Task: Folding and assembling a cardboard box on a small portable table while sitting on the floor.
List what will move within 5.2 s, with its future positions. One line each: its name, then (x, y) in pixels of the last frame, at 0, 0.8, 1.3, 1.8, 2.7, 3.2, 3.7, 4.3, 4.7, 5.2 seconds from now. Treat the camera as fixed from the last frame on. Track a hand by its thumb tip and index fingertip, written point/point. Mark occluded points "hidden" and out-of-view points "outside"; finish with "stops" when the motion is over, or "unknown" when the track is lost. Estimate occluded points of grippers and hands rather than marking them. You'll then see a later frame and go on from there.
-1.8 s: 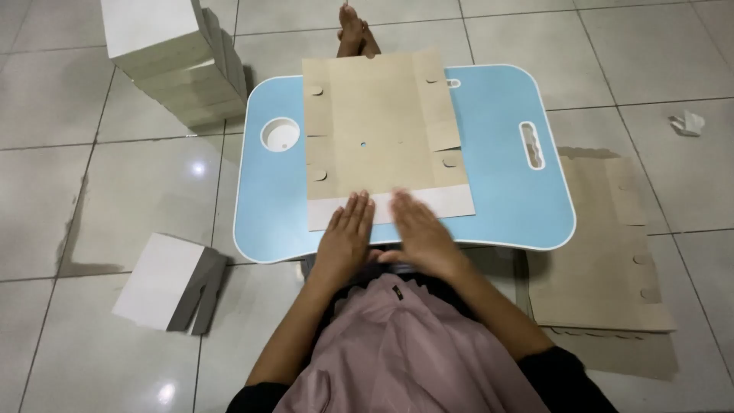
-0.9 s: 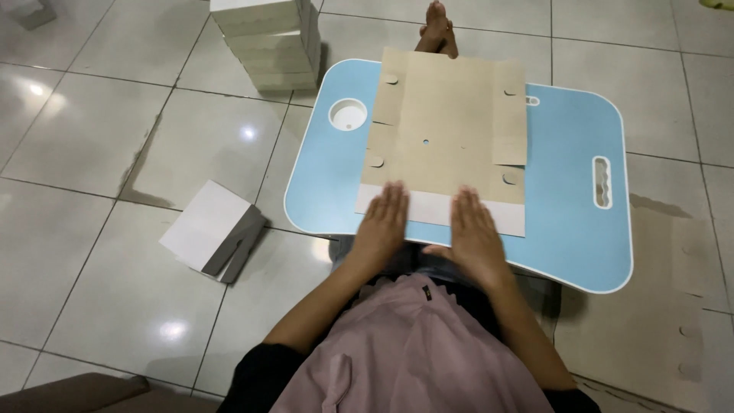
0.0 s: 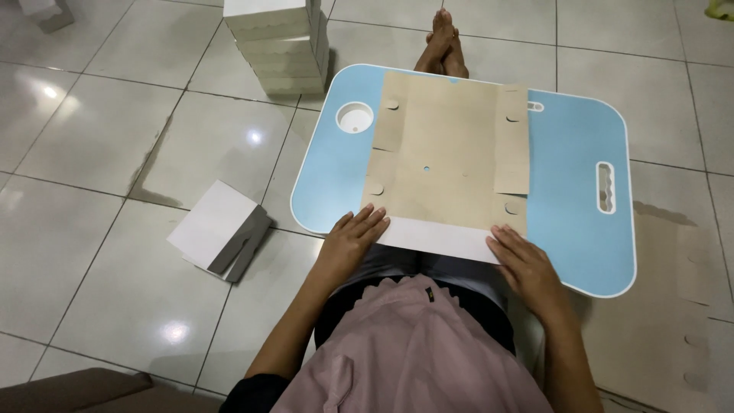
tan and white cardboard box blank: (448, 169) (456, 148) (459, 149) (465, 144) (462, 150) (466, 150) (463, 148) stops
left hand: (377, 239)/(388, 223) (384, 147)/(376, 121) (480, 186)/(485, 161) (485, 178)/(491, 153) (453, 147)/(456, 136) (459, 147)/(456, 122) (448, 131)/(440, 108) (437, 126)/(442, 108) (419, 117)/(416, 98) (419, 119)/(416, 99)
right hand: (498, 265)/(484, 241) (529, 145)/(534, 138) (514, 151)/(530, 129) (484, 103)/(486, 91) (473, 118)/(481, 118) (458, 125)/(454, 112) (469, 126)/(480, 108) (473, 125)/(487, 111) (471, 121)/(487, 108) (489, 123)/(505, 108)

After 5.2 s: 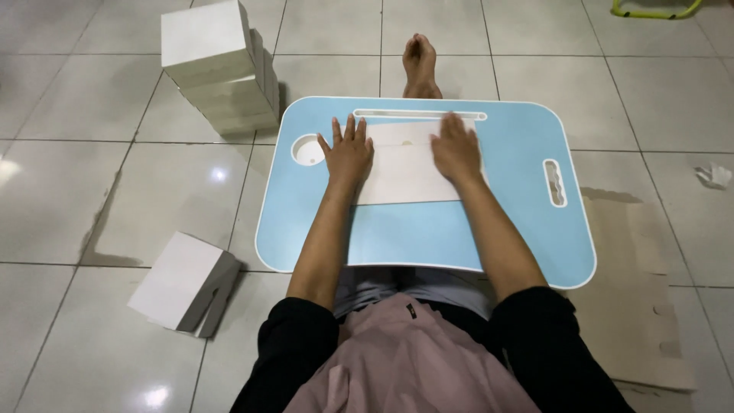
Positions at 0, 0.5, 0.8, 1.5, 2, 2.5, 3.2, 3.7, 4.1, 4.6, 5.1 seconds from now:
tan and white cardboard box blank: (408, 162) (419, 163) (416, 162) (416, 160) (422, 160) stops
left hand: (367, 141)/(361, 122) (420, 150)/(420, 127) (366, 147)/(361, 127) (365, 145)/(360, 124) (431, 159)/(431, 135) (378, 149)/(373, 129) (372, 144)/(369, 123) (378, 146)/(375, 125) (426, 162)/(425, 138) (388, 157)/(384, 135) (384, 158)/(383, 135)
right hand: (432, 135)/(445, 119) (444, 133)/(457, 119) (444, 133)/(456, 119) (440, 134)/(450, 112) (460, 136)/(469, 118) (381, 157)/(380, 137) (464, 133)/(477, 113) (434, 137)/(443, 119) (433, 136)/(441, 118) (394, 153)/(396, 134) (459, 146)/(465, 128)

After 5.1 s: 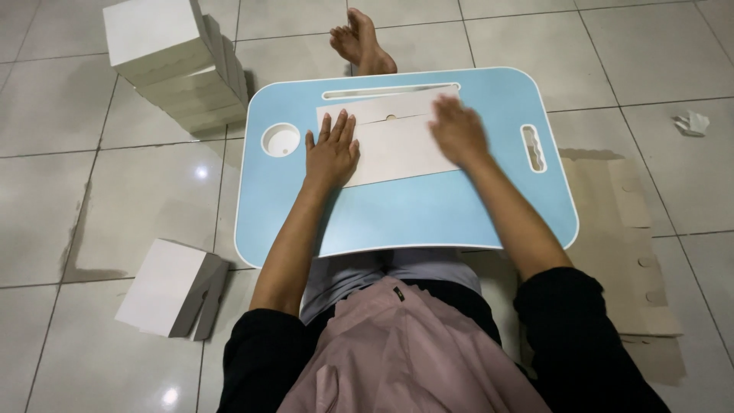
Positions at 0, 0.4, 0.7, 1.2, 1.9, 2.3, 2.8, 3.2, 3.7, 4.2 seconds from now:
tan and white cardboard box blank: (396, 138) (394, 137) (392, 135) (395, 133) (390, 161) (393, 156) (387, 157) stops
left hand: (355, 142)/(352, 118) (351, 140)/(348, 122) (350, 139)/(347, 120) (356, 130)/(350, 100) (356, 231)/(356, 231) (365, 230)/(359, 227) (339, 241)/(325, 208) (336, 245)/(321, 213) (320, 236)/(327, 225) (319, 233)/(329, 233)
right hand: (431, 122)/(436, 103) (434, 125)/(439, 111) (432, 122)/(441, 105) (444, 103)/(450, 107) (452, 225)/(452, 216) (368, 232)/(364, 209) (447, 207)/(451, 182) (444, 223)/(448, 191) (460, 215)/(458, 206) (465, 214)/(459, 219)

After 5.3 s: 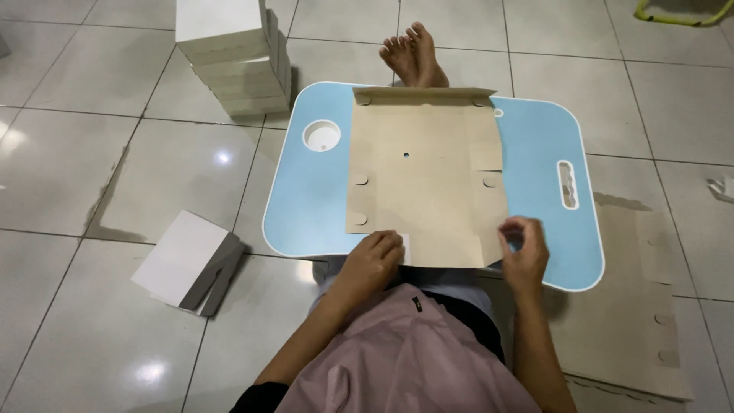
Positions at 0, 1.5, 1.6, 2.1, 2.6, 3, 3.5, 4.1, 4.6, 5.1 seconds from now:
left hand: (402, 255)/(403, 252) (421, 273)/(457, 244) (421, 273)/(458, 244) (428, 269)/(457, 244) (424, 263)/(434, 224) (327, 215)/(338, 183) (351, 202)/(352, 176) (369, 182)/(363, 148) (371, 159)/(358, 130) (419, 163)/(410, 145)
right hand: (500, 231)/(507, 222) (498, 169)/(516, 140) (486, 165)/(509, 133) (432, 172)/(457, 151) (436, 179)/(454, 162) stops

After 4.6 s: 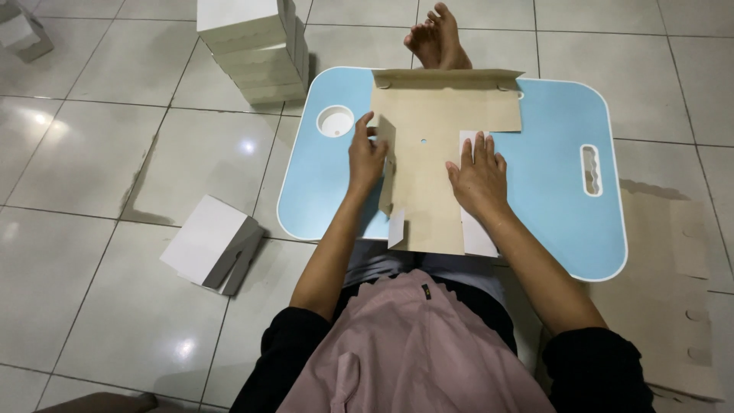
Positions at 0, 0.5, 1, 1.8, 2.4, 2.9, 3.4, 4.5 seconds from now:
tan and white cardboard box blank: (438, 159) (442, 159) (447, 158) (446, 163) (439, 177) (434, 171) stops
left hand: (381, 142)/(368, 113) (430, 146)/(421, 128) (467, 169)/(470, 146) (468, 184)/(473, 160) (374, 110)/(376, 100) (396, 112)/(398, 105) (402, 115)/(387, 98) (418, 103)/(414, 84)
right hand: (449, 163)/(468, 145) (448, 162)/(467, 144) (523, 113)/(519, 108) (475, 108)/(476, 99) (454, 120)/(457, 109) (468, 113)/(464, 112) (473, 110)/(520, 74) (449, 105)/(470, 89)

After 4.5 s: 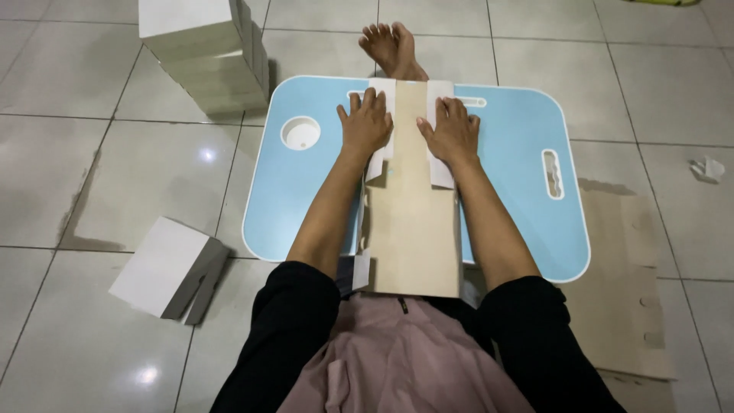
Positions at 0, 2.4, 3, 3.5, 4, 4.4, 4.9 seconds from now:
tan and white cardboard box blank: (411, 184) (417, 177) (417, 177) (427, 167) (419, 160) (409, 165) (409, 161)
right hand: (419, 119)/(438, 102) (417, 275)/(427, 238) (416, 277)/(426, 241) (419, 266)/(432, 230) (416, 260)/(426, 225) (433, 264)/(443, 246) (439, 252)/(441, 245)

